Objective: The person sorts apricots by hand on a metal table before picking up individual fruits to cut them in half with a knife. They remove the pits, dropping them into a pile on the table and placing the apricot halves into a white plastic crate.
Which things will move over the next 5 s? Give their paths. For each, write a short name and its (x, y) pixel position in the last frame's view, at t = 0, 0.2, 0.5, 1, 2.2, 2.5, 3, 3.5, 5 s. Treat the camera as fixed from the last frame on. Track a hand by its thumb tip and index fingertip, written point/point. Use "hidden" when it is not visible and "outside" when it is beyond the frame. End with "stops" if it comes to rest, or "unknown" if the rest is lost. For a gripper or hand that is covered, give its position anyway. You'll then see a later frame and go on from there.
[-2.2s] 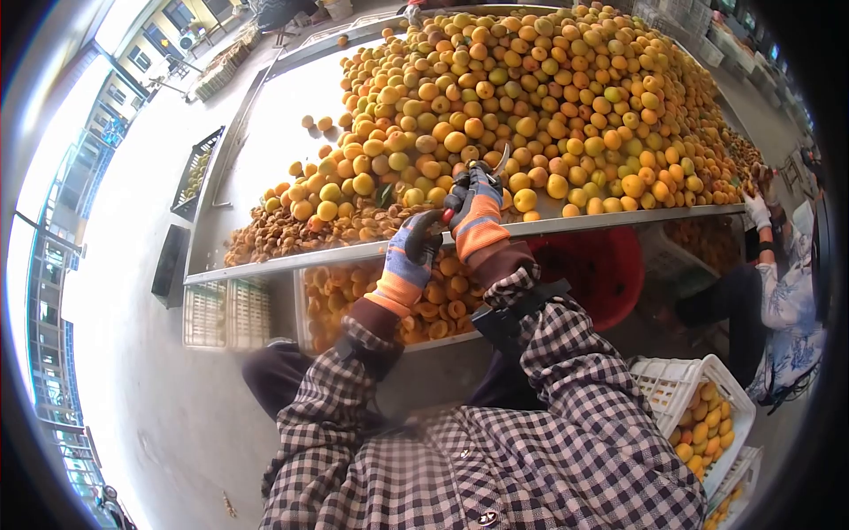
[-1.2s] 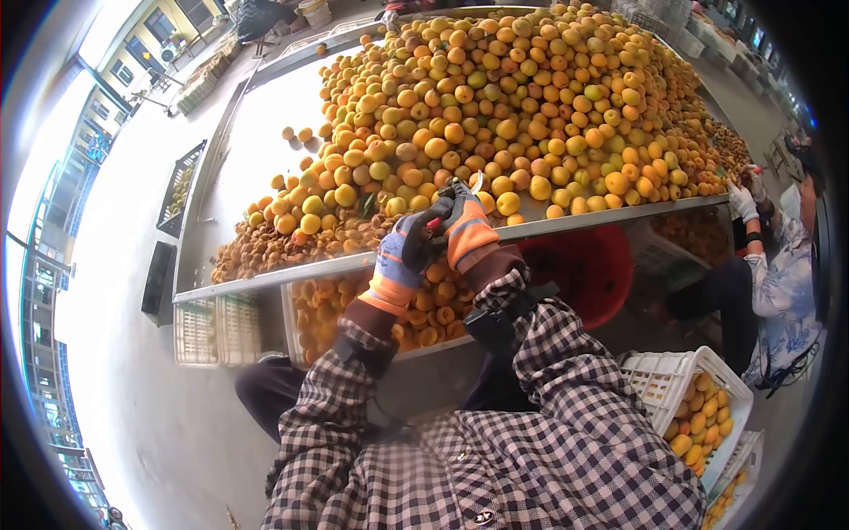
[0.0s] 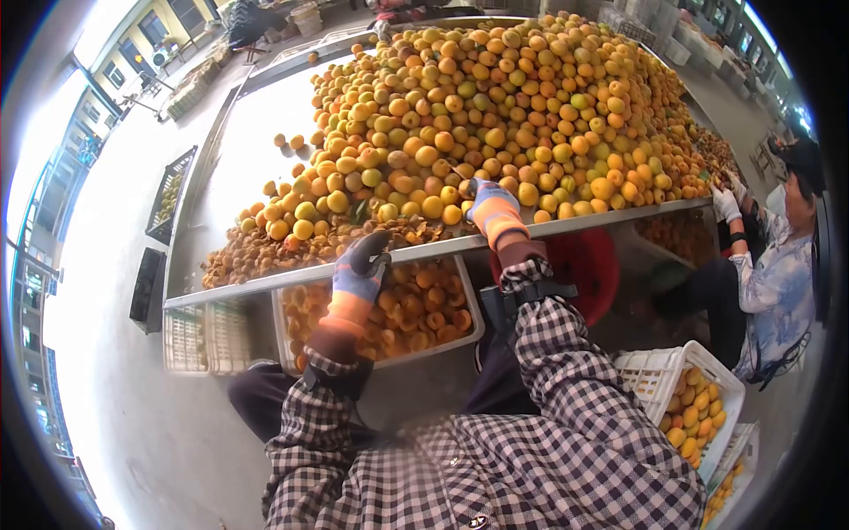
curved knife with red handle: (474, 185) (462, 174) (436, 176) (426, 182) (389, 220) (390, 223) (388, 219) (382, 221) (396, 214)
orange apricot: (468, 189) (448, 198) (411, 209) (398, 206) (366, 208) (365, 214) (363, 211) (362, 218) (377, 206)
left hand: (386, 259)/(385, 236) (403, 245)/(395, 215) (416, 223)/(407, 195) (401, 214)/(396, 193) (371, 217)/(365, 195) (372, 225)/(369, 201) (360, 217)/(369, 207) (364, 221)/(369, 209) (382, 224)/(377, 205)
right hand: (468, 208)/(474, 186) (450, 209)/(461, 180) (415, 205)/(422, 185) (411, 206)/(418, 188) (384, 238)/(381, 220) (383, 240)/(386, 224) (384, 244)/(382, 225) (381, 246)/(383, 228) (389, 229)/(389, 192)

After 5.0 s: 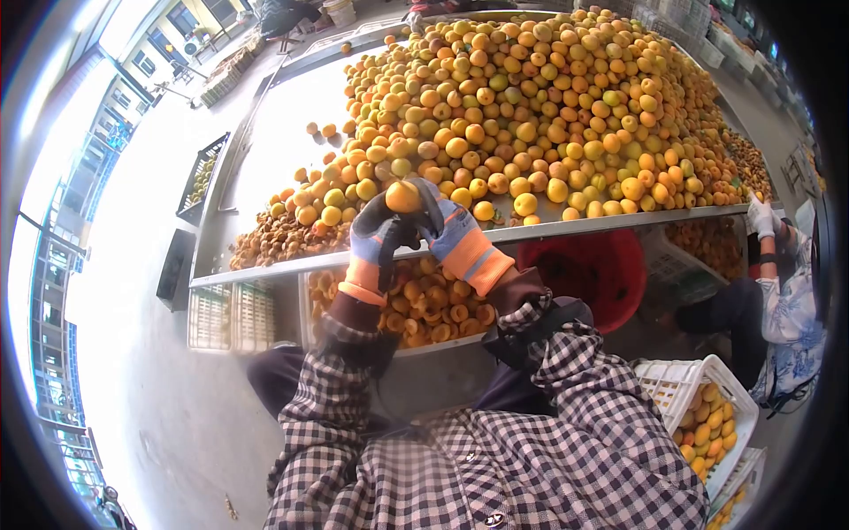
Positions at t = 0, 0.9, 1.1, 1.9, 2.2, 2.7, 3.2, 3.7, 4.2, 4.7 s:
curved knife with red handle: (422, 205) (422, 206) (423, 203) (418, 216) (411, 209) (416, 220) (491, 172) (485, 176) (483, 167) (485, 168)
orange apricot: (403, 196) (410, 193) (408, 189) (402, 208) (398, 212) (397, 216) (426, 243) (439, 238) stops
left hand: (407, 214)/(403, 195) (396, 179)/(415, 187) (410, 182)/(415, 187) (394, 204)/(403, 205) (385, 216)/(401, 211) (397, 222)/(396, 199) (435, 252)/(434, 230) (451, 250)/(448, 228) stops
right hand: (414, 219)/(415, 182) (416, 225)/(417, 208) (422, 223)/(420, 201) (403, 237)/(408, 197) (404, 232)/(402, 193) (408, 236)/(398, 206) (468, 161)/(459, 154) (467, 162)/(455, 155) (464, 162)/(455, 161) (469, 160)/(460, 156)

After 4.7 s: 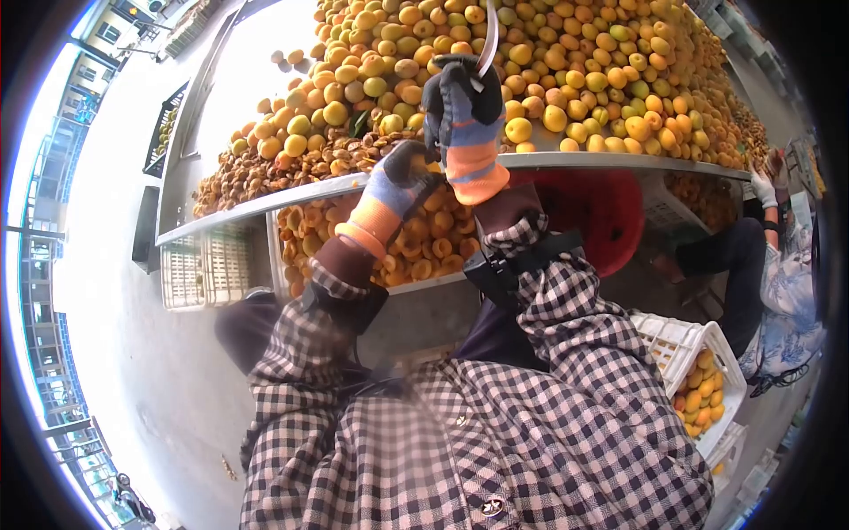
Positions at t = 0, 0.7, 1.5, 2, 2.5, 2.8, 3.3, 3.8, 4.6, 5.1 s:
curved knife with red handle: (478, 77) (484, 98) (518, 81) (508, 88) (508, 91) (504, 92) (500, 93) (497, 89) (522, 83) (495, 69)
yellow-orange apricot: hidden hidden (442, 120) (442, 120) (442, 120) (442, 120) (442, 120) (442, 120) (425, 97) (411, 80)
left hand: (436, 178)/(431, 151) (436, 169)/(433, 142) (394, 206)/(394, 199) (415, 244)/(405, 228) (430, 234)/(433, 226) (468, 249)/(465, 239) (457, 241)/(460, 231) (466, 250)/(467, 242) (441, 118)/(442, 102) (408, 89)/(409, 69)
right hand: (457, 67)/(445, 63) (485, 74)/(467, 89) (516, 52)/(501, 57) (506, 56)/(493, 57) (506, 63)/(492, 63) (498, 64)/(485, 64) (495, 65)/(486, 68) (493, 67)/(480, 66) (520, 60)/(510, 63) (485, 59)/(468, 65)

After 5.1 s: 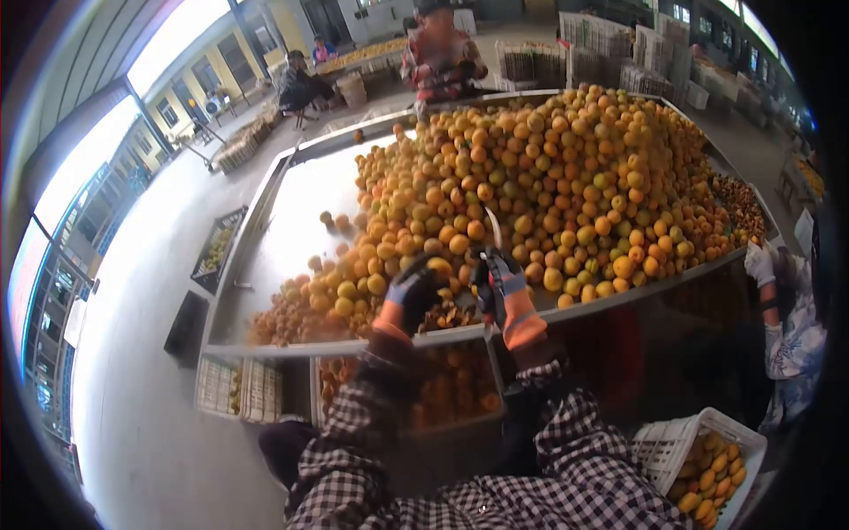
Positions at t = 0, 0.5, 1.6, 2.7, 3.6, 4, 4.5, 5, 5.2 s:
curved knife with red handle: (496, 260) (430, 292) (411, 315) (407, 308) (403, 316) (407, 307) (412, 316) stops
yellow-orange apricot: (438, 269) (393, 288) (389, 308) (392, 302) (385, 309) (398, 301) (393, 308) stops
left hand: (435, 278)/(436, 258) (384, 288)/(396, 271) (393, 315)/(407, 299) (386, 303)/(409, 302) (390, 312)/(397, 301) (381, 296)/(415, 301) (398, 316)/(398, 301) (398, 322)/(386, 303) (404, 311)/(398, 298)
right hand: (489, 253)/(477, 258) (428, 309)/(427, 299) (404, 334)/(395, 320) (401, 330)/(398, 314) (395, 334)/(397, 321) (403, 326)/(404, 317) (403, 330)/(406, 319) (405, 335)/(406, 296) (406, 333)/(406, 289)

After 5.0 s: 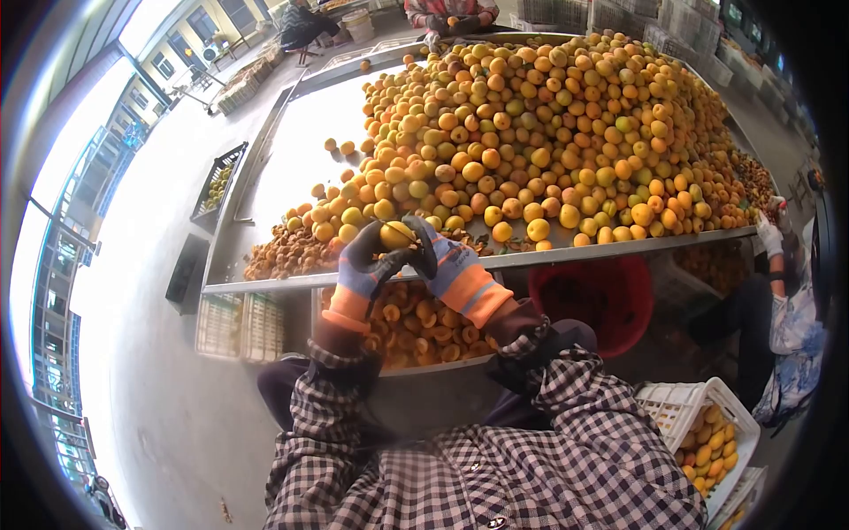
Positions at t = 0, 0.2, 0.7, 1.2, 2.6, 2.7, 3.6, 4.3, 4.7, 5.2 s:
curved knife with red handle: (417, 244) (418, 243) (420, 243) (415, 249) (487, 216) (492, 213) (478, 204) (484, 220) (503, 205) (499, 211)
yellow-orange apricot: (397, 235) (399, 231) (406, 231) (401, 238) (421, 287) (429, 288) (442, 282) (446, 284) (430, 275) (437, 274)
left hand: (404, 248)/(391, 227) (412, 235)/(405, 221) (414, 241)/(409, 218) (411, 251)/(406, 230) (434, 295)/(431, 271) (443, 296)/(438, 272) (457, 293)/(451, 267) (454, 296)/(454, 266) (449, 283)/(444, 263) (453, 280)/(448, 261)
right hand: (412, 263)/(414, 220) (413, 260)/(414, 212) (409, 256)/(406, 211) (410, 263)/(400, 224) (459, 206)/(449, 204) (468, 202)/(456, 199) (461, 197)/(451, 204) (478, 196)/(470, 214) (484, 189)/(479, 189) (479, 197)/(478, 193)

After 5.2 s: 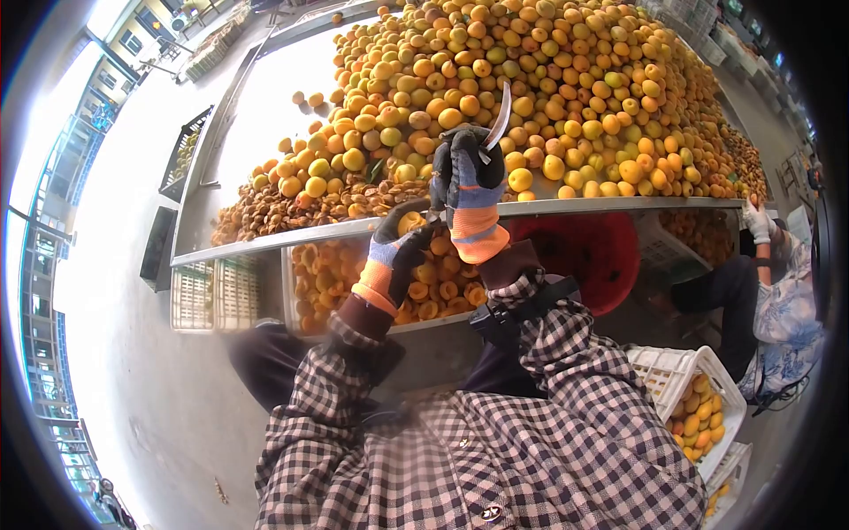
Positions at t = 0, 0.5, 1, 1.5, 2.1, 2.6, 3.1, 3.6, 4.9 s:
curved knife with red handle: (482, 152) (477, 155) (487, 149) (468, 147) (480, 144) (461, 158) (459, 156) (517, 138) (519, 137)
yellow-orange apricot: (413, 224) (420, 225) (424, 223) (425, 226) (432, 235) (434, 232) hidden hidden hidden
left hand: (430, 231)/(424, 210) (438, 232)/(435, 212) (440, 225)/(434, 209) (441, 229)/(434, 208) (448, 238)/(438, 207) (442, 228)/(439, 211) (392, 185)/(395, 172) (418, 264)/(419, 256) (452, 269)/(453, 262)
right hand: (459, 137)/(458, 134) (452, 140)/(449, 139) (476, 127)/(459, 137) (455, 133)/(446, 145) (467, 130)/(456, 138) (431, 157)/(431, 153) (430, 156)/(427, 149) (505, 121)/(489, 127) (502, 119)/(485, 123)

